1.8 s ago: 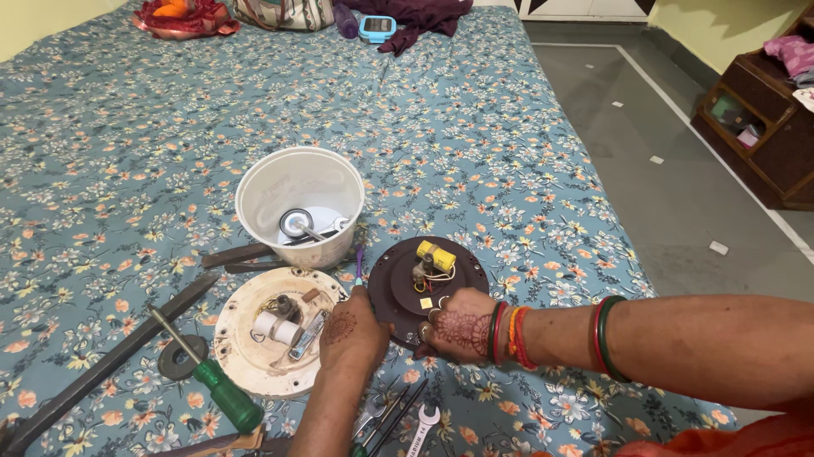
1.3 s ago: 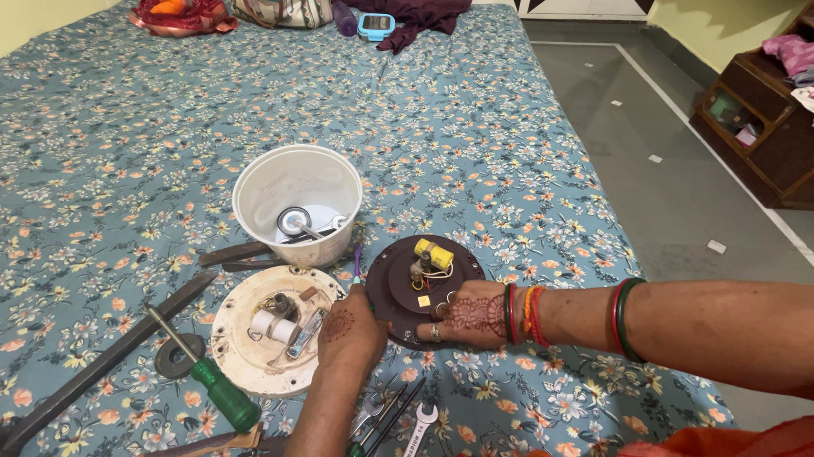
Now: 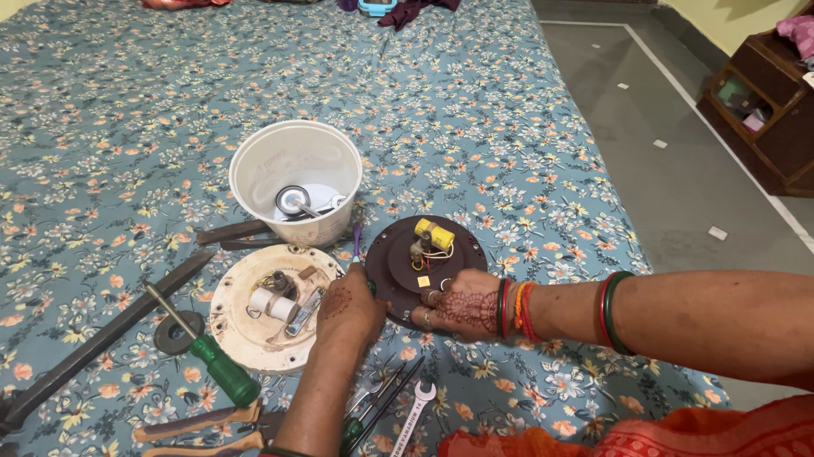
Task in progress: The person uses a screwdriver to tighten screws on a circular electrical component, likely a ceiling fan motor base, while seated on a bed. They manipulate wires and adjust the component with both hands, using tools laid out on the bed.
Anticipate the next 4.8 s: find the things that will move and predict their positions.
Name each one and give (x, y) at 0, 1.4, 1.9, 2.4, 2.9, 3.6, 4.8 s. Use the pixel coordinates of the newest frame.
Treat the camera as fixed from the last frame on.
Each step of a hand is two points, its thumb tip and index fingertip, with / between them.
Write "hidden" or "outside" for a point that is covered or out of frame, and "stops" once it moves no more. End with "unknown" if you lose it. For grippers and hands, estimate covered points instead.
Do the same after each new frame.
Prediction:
screwdriver with dark green handle: hidden (420, 257) (422, 259) (433, 261) (417, 255) (373, 230) (365, 239)
left hand: (388, 304)/(361, 279) (438, 254)/(431, 237) (439, 258)/(430, 238) (445, 265)/(445, 243) (427, 256)/(425, 234) (391, 226)/(378, 205) (382, 235)/(370, 213)
right hand: (447, 324)/(424, 314) (439, 322)/(433, 315) (440, 325)/(437, 317) (441, 324)/(438, 321) (438, 345)/(432, 309) (483, 317)/(465, 304) (452, 325)/(413, 305)

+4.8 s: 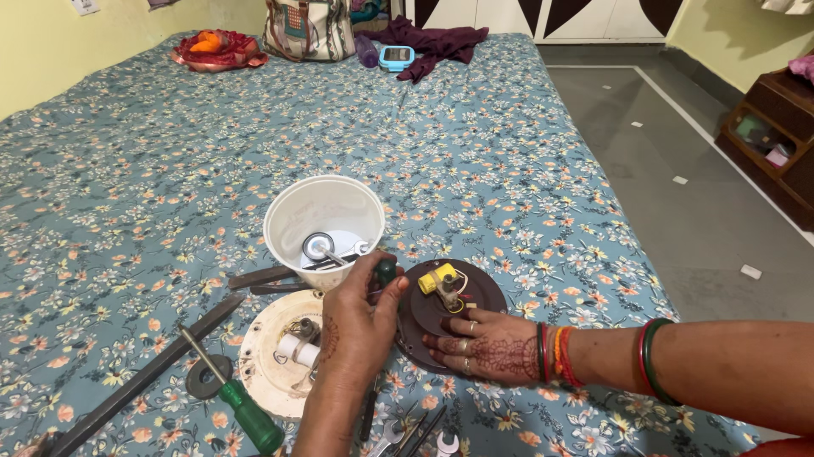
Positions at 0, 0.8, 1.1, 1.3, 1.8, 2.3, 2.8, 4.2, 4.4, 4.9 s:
screwdriver with dark green handle: (387, 283) (403, 287) (406, 290) (404, 289) (408, 289) (407, 286) (403, 287) (391, 286) (392, 288) (399, 287)
left hand: (404, 279)/(391, 258) (418, 282)/(404, 260) (420, 284)/(408, 265) (418, 283)/(404, 264) (421, 291)/(408, 260) (416, 285)/(410, 252) (413, 272)/(399, 254) (410, 277)/(396, 260) (400, 276)/(393, 258) (415, 275)/(395, 261)
right hand: (473, 369)/(433, 348) (495, 351)/(464, 347) (495, 350)/(457, 346) (489, 360)/(456, 348) (419, 334)/(410, 323) (420, 339)/(416, 333) (420, 342)/(417, 333) (416, 347)/(410, 338) (413, 346)/(407, 335) (415, 338)/(403, 331)

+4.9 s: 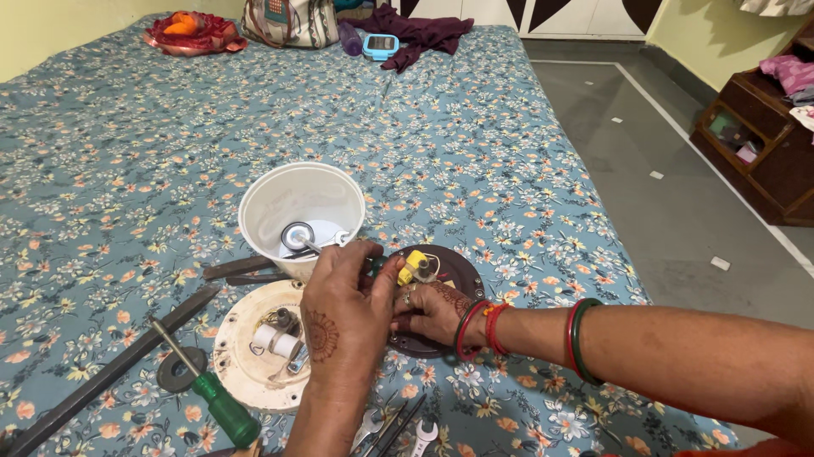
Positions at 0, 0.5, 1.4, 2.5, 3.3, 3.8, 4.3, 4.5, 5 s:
left hand: (395, 265)/(375, 250) (392, 264)/(389, 243) (402, 268)/(393, 246) (400, 264)/(394, 242) (407, 268)/(388, 252) (401, 264)/(389, 240) (389, 269)/(398, 240) (410, 265)/(383, 238) (399, 262)/(388, 241)

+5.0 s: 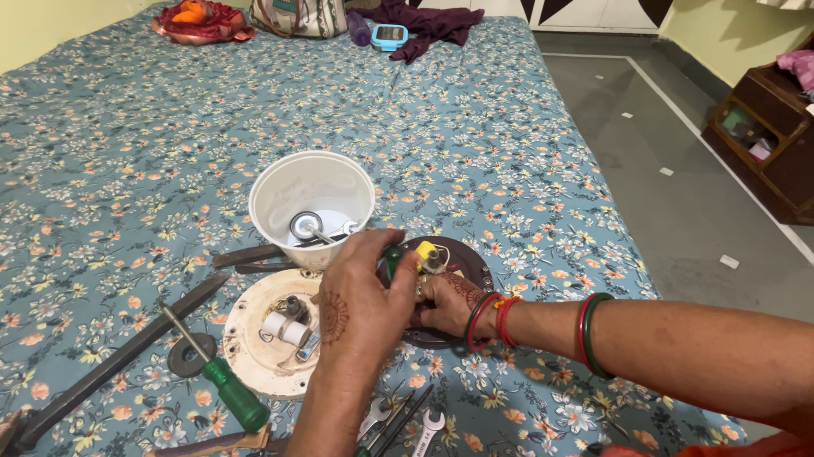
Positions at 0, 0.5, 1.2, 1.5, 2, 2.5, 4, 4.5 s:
left hand: (409, 253)/(398, 232) (404, 259)/(405, 236) (409, 259)/(391, 223) (385, 260)/(375, 233) (391, 256)/(388, 232) (397, 257)/(389, 222) (414, 261)/(412, 242) (409, 259)/(400, 241)

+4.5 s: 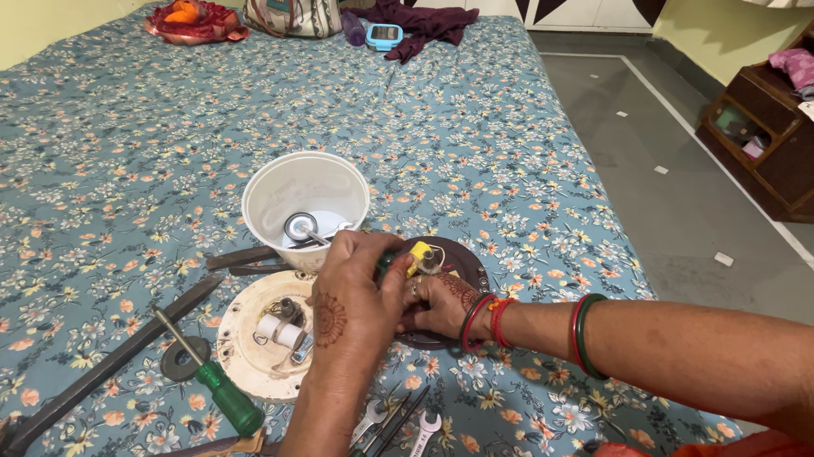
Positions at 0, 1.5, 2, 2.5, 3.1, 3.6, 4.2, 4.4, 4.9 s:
screwdriver with dark green handle: (387, 269) (396, 263) (392, 264) (383, 267) (387, 267) (366, 261) (311, 245) (317, 247) (326, 250)
left hand: (405, 260)/(396, 241) (412, 261)/(397, 227) (408, 257)/(389, 220) (410, 255)/(383, 219) (402, 264)/(370, 261) (373, 241)/(363, 238) (329, 232)/(311, 225) (335, 237)/(318, 229) (343, 238)/(328, 229)
right hand: (400, 328)/(391, 323) (399, 325)/(392, 320) (399, 324)/(393, 319) (397, 325)/(391, 320) (404, 333)/(404, 325) (406, 333)/(399, 315) (378, 320)/(369, 285) (383, 318)/(374, 287) (386, 339)/(373, 300)

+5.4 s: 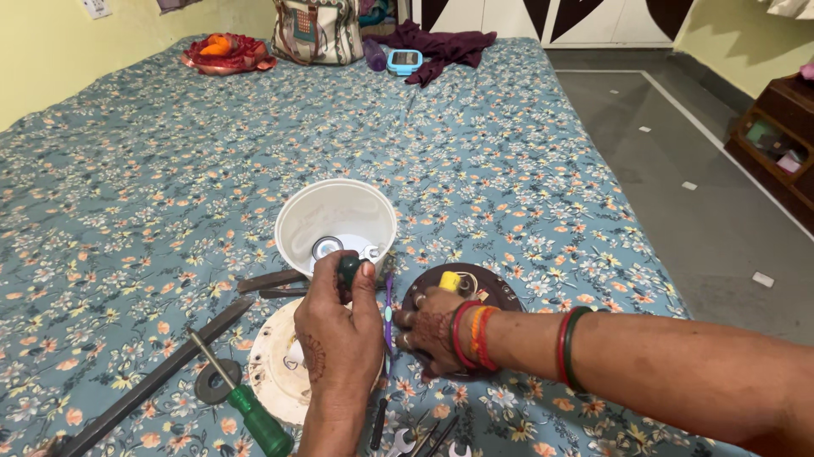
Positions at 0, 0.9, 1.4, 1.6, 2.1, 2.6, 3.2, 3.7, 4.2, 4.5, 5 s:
dark brown fan motor with yellow capacitor: (463, 319) (478, 322) (480, 322) (479, 323) (477, 321) (474, 317) (474, 317) (474, 317) (477, 321) (479, 320) (494, 323)
screwdriver with dark green handle: (350, 277) (402, 287) (406, 291) (405, 290) (374, 276) (341, 267) (343, 266) (343, 272) stops
left hand: (368, 265)/(350, 255) (416, 279)/(403, 262) (417, 283)/(405, 265) (417, 284)/(406, 265) (394, 269)/(381, 256) (361, 257)/(345, 243) (364, 259)/(348, 247) (363, 263)/(344, 245) (358, 271)/(345, 254) (362, 278)/(346, 259) (358, 277)/(344, 258)
right hand: (429, 382)/(402, 342) (500, 394)/(454, 386) (462, 359)/(438, 324) (451, 351)/(426, 320) (450, 344)/(417, 321) (434, 399)/(401, 394) (412, 400)/(377, 394) (386, 322)/(358, 333) (415, 360)/(426, 327) (439, 375)/(430, 328) (473, 382)/(435, 340)

